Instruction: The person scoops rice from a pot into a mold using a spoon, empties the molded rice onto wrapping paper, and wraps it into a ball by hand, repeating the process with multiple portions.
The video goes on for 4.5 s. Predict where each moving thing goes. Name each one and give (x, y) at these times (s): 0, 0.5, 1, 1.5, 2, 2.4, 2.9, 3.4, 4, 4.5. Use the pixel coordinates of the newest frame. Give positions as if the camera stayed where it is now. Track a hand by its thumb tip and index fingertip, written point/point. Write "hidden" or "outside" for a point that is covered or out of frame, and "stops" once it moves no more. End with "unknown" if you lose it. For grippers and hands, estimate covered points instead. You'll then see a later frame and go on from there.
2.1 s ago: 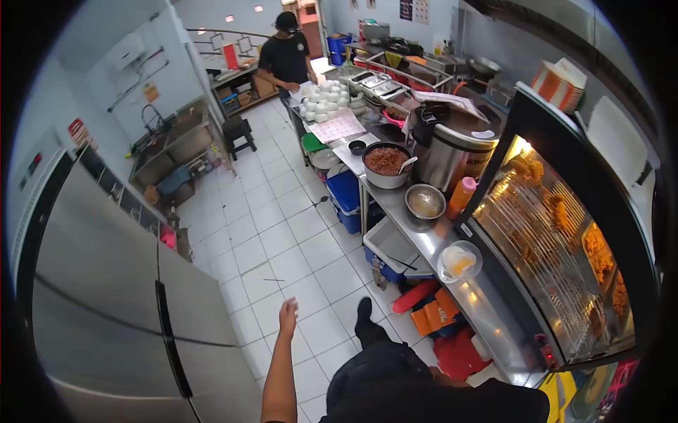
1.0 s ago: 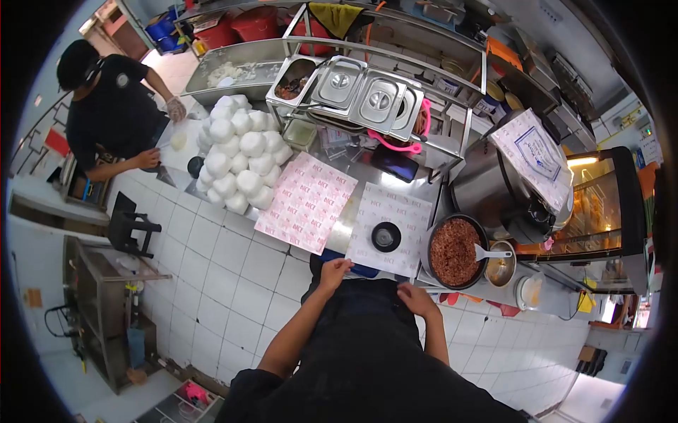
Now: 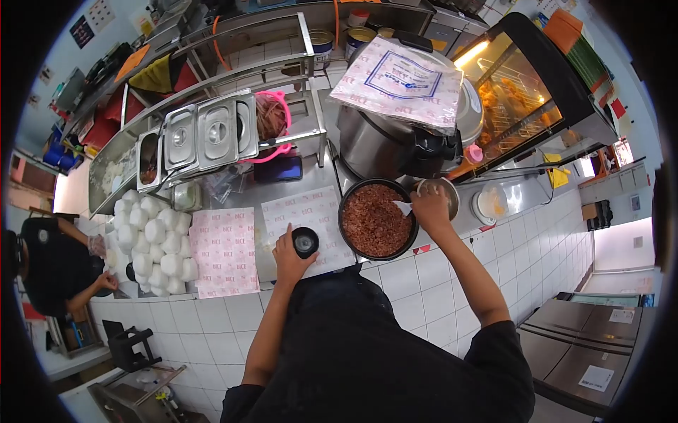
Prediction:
small black rice mold: (304, 242) (316, 246) (326, 250) (322, 251) (331, 235) (369, 227) (379, 225) (377, 226) (376, 232) (378, 234)
white plastic rice spoon: (406, 207) (395, 202) (383, 214) (386, 222) (395, 220) (422, 222) (407, 214) (405, 239) (418, 237) (394, 237)
left hand: (316, 256)/(289, 224) (330, 252)/(297, 230) (345, 262)/(326, 234) (337, 266)/(318, 230) (346, 252)/(328, 209) (383, 243)/(369, 203) (396, 241)/(382, 206) (390, 242)/(377, 202) (387, 249)/(381, 208) (389, 252)/(384, 212)
right hand: (414, 205)/(416, 196) (403, 207)/(404, 203) (395, 213)/(393, 210) (400, 222)/(396, 220) (404, 226)/(404, 224) (424, 223)/(423, 218) (421, 233)/(421, 221) (419, 248)/(410, 260) (433, 247)/(428, 256) (415, 245)/(414, 248)

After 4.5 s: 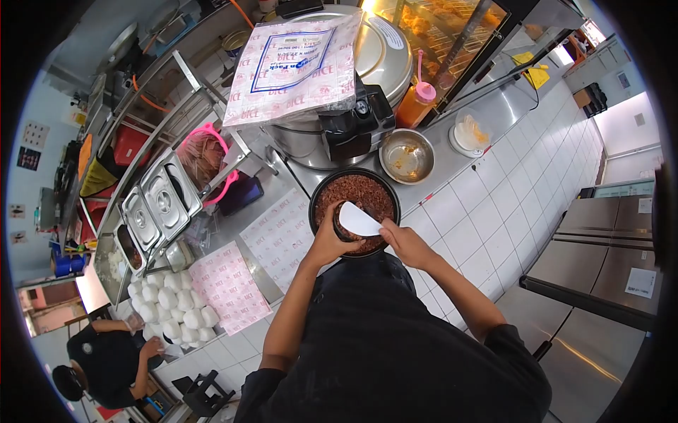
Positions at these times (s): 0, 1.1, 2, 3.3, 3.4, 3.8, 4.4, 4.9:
small black rice mold: (351, 223) (311, 207) (334, 224) (343, 227) (342, 223) (343, 227) (345, 228) (333, 231)
white plastic rice spoon: (364, 223) (360, 187) (375, 200) (357, 224) (372, 206) (373, 208) (358, 222) (373, 206)
molded red rice portion: hidden (310, 206) (335, 222) (341, 222) (342, 222) (343, 226) (345, 234) (333, 230)
left hand: (362, 243)/(343, 203) (335, 211)/(293, 195) (351, 239)/(322, 207) (358, 244)/(335, 204) (357, 240)/(330, 202) (359, 246)/(332, 205) (362, 246)/(335, 208) (355, 249)/(321, 212)
right hand: (386, 227)/(389, 228) (372, 191)/(373, 183) (386, 211)/(389, 206) (380, 226)/(384, 232) (391, 218)/(390, 231) (389, 223)/(390, 227) (377, 230)/(381, 230) (390, 204)/(393, 193)

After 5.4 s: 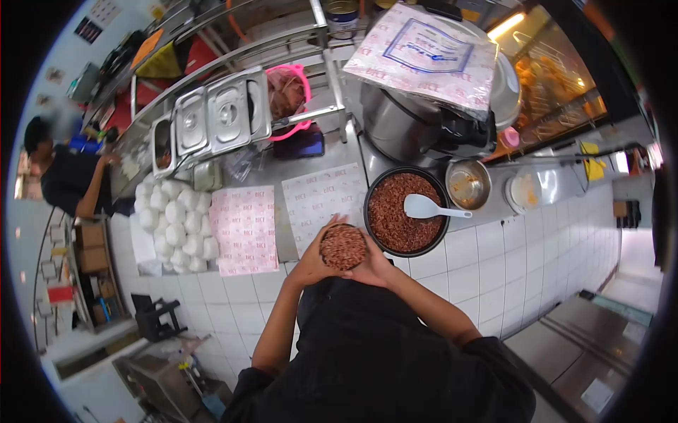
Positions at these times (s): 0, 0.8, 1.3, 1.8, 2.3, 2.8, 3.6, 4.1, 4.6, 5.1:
small black rice mold: (343, 247) (326, 235) (328, 245) (339, 214) (321, 211) (317, 211) (340, 227) (340, 226) (326, 234) (335, 236)
white plastic rice spoon: (431, 209) (431, 209) (431, 209) (431, 209) (431, 209) (431, 209) (431, 209) (431, 209) (431, 209) (434, 193)
molded red rice portion: (343, 246) (326, 234) (329, 243) (338, 214) hidden hidden (328, 210) stops
left hand: (354, 277)/(343, 220) (337, 255)/(321, 219) (335, 268)/(328, 222) (308, 230)/(297, 204) (306, 231)/(294, 205) (305, 231)/(291, 206) (303, 257)/(308, 262) (301, 252)/(307, 265) (311, 261)/(300, 247) (352, 255)/(327, 219)
right hand: (361, 231)/(334, 237) (436, 240)/(433, 246) (363, 241)/(357, 236) (342, 206)/(344, 200) (321, 226)/(313, 208) (320, 228)/(310, 204) (331, 236)/(341, 210) (332, 237)/(338, 209) (330, 235)/(332, 216) (446, 194)/(449, 178)

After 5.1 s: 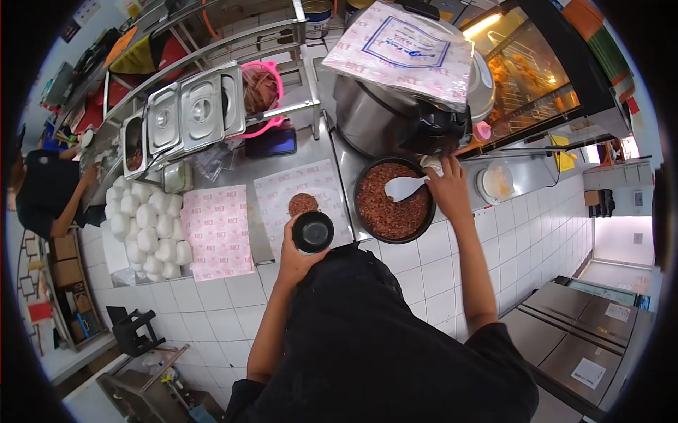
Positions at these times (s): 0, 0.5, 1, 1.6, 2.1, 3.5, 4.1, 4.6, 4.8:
small black rice mold: (312, 233) (349, 211) (371, 190) (367, 192) (376, 195) (398, 212) (387, 204) (386, 205) (374, 209)
white plastic rice spoon: (409, 186) (422, 175) (412, 194) (400, 216) (394, 180) (403, 211) (396, 205) (390, 209) (407, 185)
left hand: (331, 251)/(304, 215) (371, 224)/(334, 193) (390, 202)/(351, 175) (388, 204)/(350, 177) (394, 208)/(359, 181) (400, 230)/(393, 189) (402, 218)/(375, 187) (401, 221)/(378, 191) (383, 222)/(364, 186)
right hand: (422, 187)/(424, 171) (440, 188)/(441, 186) (415, 181)/(416, 178) (424, 221)/(426, 218) (413, 193)/(414, 189) (421, 222)/(424, 218) (425, 231)/(418, 207) (430, 231)/(417, 208) (437, 198)/(434, 189)

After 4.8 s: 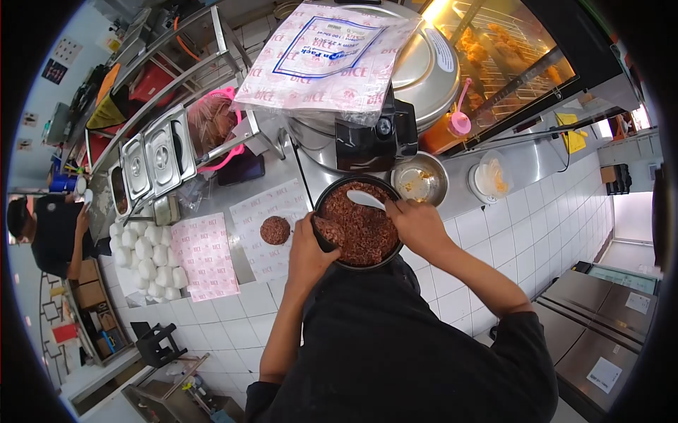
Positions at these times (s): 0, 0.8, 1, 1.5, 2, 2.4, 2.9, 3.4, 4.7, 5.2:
small black rice mold: (327, 235) (350, 226) (350, 221) (348, 224) (359, 230) (353, 226) (348, 223) (345, 226) (344, 204) (321, 253)
white plastic rice spoon: (370, 201) (378, 223) (402, 214) (382, 221) (377, 210) (359, 237) (373, 218) (377, 211) (396, 230) (386, 221)
molded red rice portion: (331, 232) (357, 224) (351, 219) (347, 222) (359, 229) (352, 216) (345, 224) (345, 226) (346, 203) (324, 251)
left hand: (339, 248)/(314, 212) (357, 246)/(345, 203) (363, 241)/(341, 201) (363, 246)/(342, 202) (366, 250)/(338, 202) (363, 248)/(324, 190) (360, 245)/(325, 191) (356, 249)/(322, 193) (358, 223)/(318, 177) (338, 282)/(279, 209)
right hand: (397, 218)/(393, 207) (396, 234)/(400, 233) (417, 216)/(423, 219) (404, 223)/(403, 237) (394, 219)/(394, 223) (386, 236)/(390, 239) (389, 233)/(392, 235) (388, 229)/(389, 232) (409, 250)/(418, 250) (350, 232)/(327, 227)

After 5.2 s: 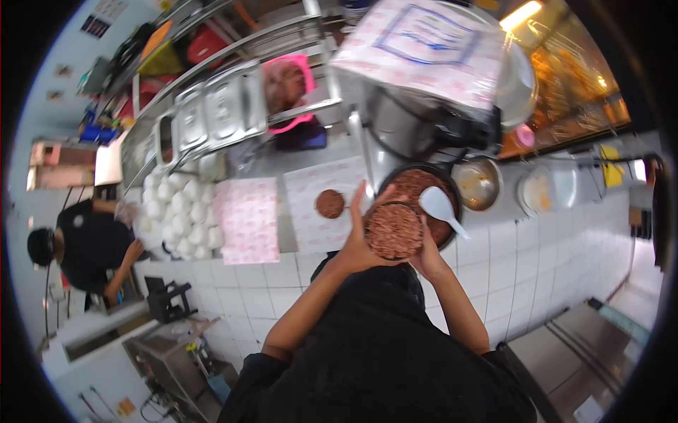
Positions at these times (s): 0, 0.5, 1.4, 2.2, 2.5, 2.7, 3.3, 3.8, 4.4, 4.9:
small black rice mold: (394, 232) (312, 232) (253, 219) (329, 166) (355, 174) (374, 180) (431, 201) stops
molded red rice portion: (394, 231) (305, 234) hidden (251, 219) stops
left hand: (405, 263)/(360, 181) (256, 245)/(242, 227) (247, 252)/(230, 233) (247, 253)/(231, 236) (248, 248)/(238, 232) (283, 223)/(281, 209) (379, 246)/(383, 213) (318, 193)/(320, 176) (303, 181)/(297, 174) (296, 164)/(293, 161)
right hand: (421, 216)/(397, 207) (320, 219)/(294, 227) (249, 237)/(237, 223) (313, 189)/(317, 155) (374, 171)/(366, 149) (367, 164)/(360, 152) (426, 216)/(437, 186) (343, 198)/(335, 190) (341, 171)/(339, 166) (340, 163)/(342, 159)

